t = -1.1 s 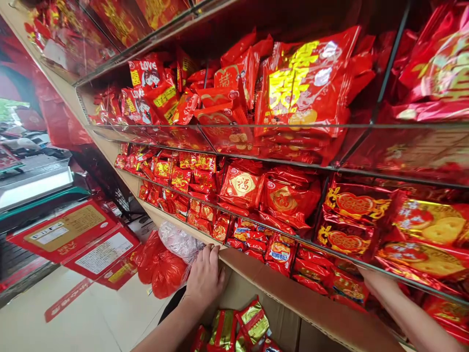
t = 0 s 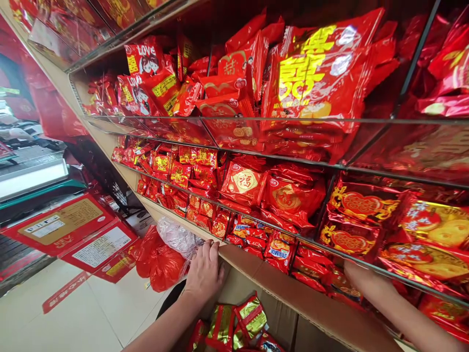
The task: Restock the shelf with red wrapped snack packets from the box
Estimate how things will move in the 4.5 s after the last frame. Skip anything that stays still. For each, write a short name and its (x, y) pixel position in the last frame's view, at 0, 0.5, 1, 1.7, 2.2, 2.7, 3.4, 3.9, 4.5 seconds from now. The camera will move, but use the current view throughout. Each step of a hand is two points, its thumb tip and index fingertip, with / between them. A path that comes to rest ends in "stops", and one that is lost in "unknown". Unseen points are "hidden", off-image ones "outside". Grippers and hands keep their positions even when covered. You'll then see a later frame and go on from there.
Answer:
red snack packet with blue and gold print: (270, 344) (270, 344) (270, 344) (271, 345) outside outside outside outside outside
left hand: (218, 263)/(218, 244) (218, 264)/(218, 242) (219, 263)/(217, 244) (221, 281)/(222, 255) outside outside outside (261, 340)/(258, 351) outside
right hand: (397, 255)/(359, 249) (371, 247)/(352, 263) outside outside outside outside outside unknown

